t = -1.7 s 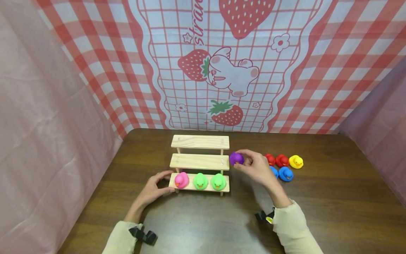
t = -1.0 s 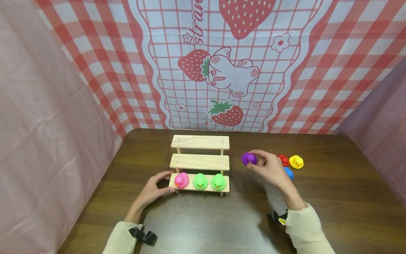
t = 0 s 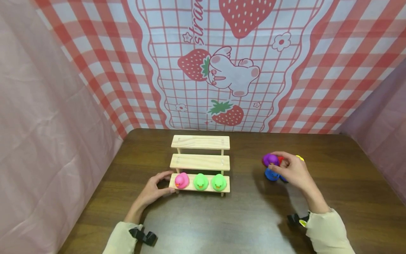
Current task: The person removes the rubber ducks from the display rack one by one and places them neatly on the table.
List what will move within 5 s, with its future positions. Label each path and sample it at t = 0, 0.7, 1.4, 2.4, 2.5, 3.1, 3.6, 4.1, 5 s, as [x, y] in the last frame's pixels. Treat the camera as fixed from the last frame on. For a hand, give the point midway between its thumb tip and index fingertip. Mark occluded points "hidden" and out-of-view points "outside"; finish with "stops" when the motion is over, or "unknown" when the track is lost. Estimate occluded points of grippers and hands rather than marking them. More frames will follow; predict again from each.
purple rubber duck: [271, 161] [287, 164] [301, 168] [302, 175] stops
right hand: [275, 161] [291, 163] [306, 167] [307, 173] [308, 174] [308, 175] [308, 170] [297, 160] [261, 158]

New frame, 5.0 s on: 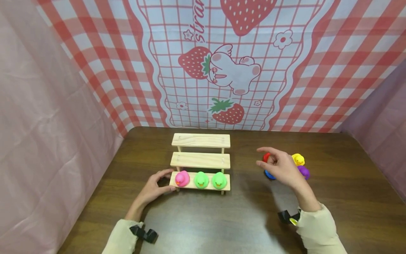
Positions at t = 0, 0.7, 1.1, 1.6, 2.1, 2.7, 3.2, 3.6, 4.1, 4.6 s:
green rubber duck: [219, 181] [219, 181] [219, 181] [219, 181] [219, 181] [220, 181] [222, 179] [228, 176] [240, 174] [255, 176]
right hand: [262, 157] [242, 166] [232, 173] [223, 181] [222, 184] [222, 182] [225, 180] [232, 177] [244, 176] [260, 177]

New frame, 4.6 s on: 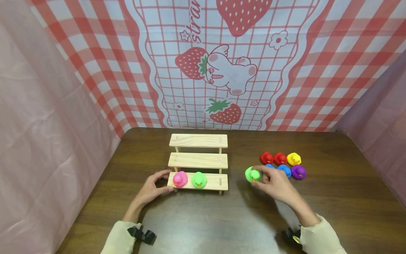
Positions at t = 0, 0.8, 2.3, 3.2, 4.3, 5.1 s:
green rubber duck: [252, 175] [267, 182] [273, 185] stops
right hand: [257, 176] [271, 182] [277, 186] [262, 177] [234, 171] [214, 175]

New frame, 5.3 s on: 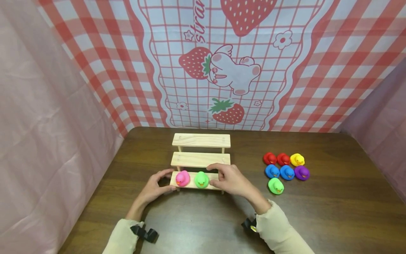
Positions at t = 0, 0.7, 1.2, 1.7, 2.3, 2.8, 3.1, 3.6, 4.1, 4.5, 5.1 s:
green rubber duck: [202, 180] [202, 180] [202, 180] [202, 180] [205, 179] [211, 177] [216, 175] [226, 170] [238, 169] [247, 169] [261, 168]
right hand: [213, 176] [206, 180] [205, 181] [205, 181] [208, 180] [213, 177] [218, 175] [230, 171] [241, 170] [250, 170] [266, 170]

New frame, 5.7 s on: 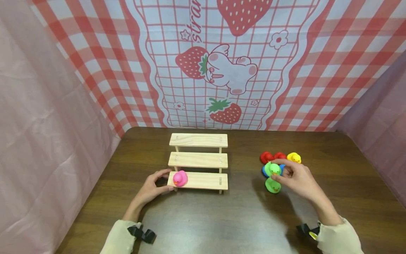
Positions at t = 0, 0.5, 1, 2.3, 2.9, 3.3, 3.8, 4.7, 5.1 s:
green rubber duck: [272, 169] [282, 172] [290, 178] [288, 184] stops
right hand: [276, 170] [286, 173] [293, 179] [293, 185] [293, 186] [296, 181] [279, 171] [256, 166] [244, 165]

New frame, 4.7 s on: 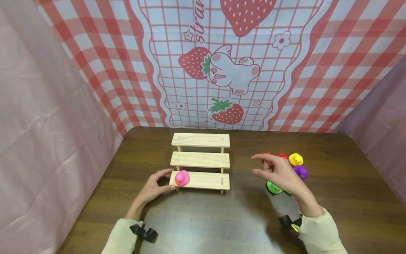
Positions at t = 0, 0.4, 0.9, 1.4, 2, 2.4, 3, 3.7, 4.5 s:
right hand: [258, 166] [246, 165] [233, 165] [221, 166] [207, 171] [197, 174] [191, 177] [185, 178] [185, 177]

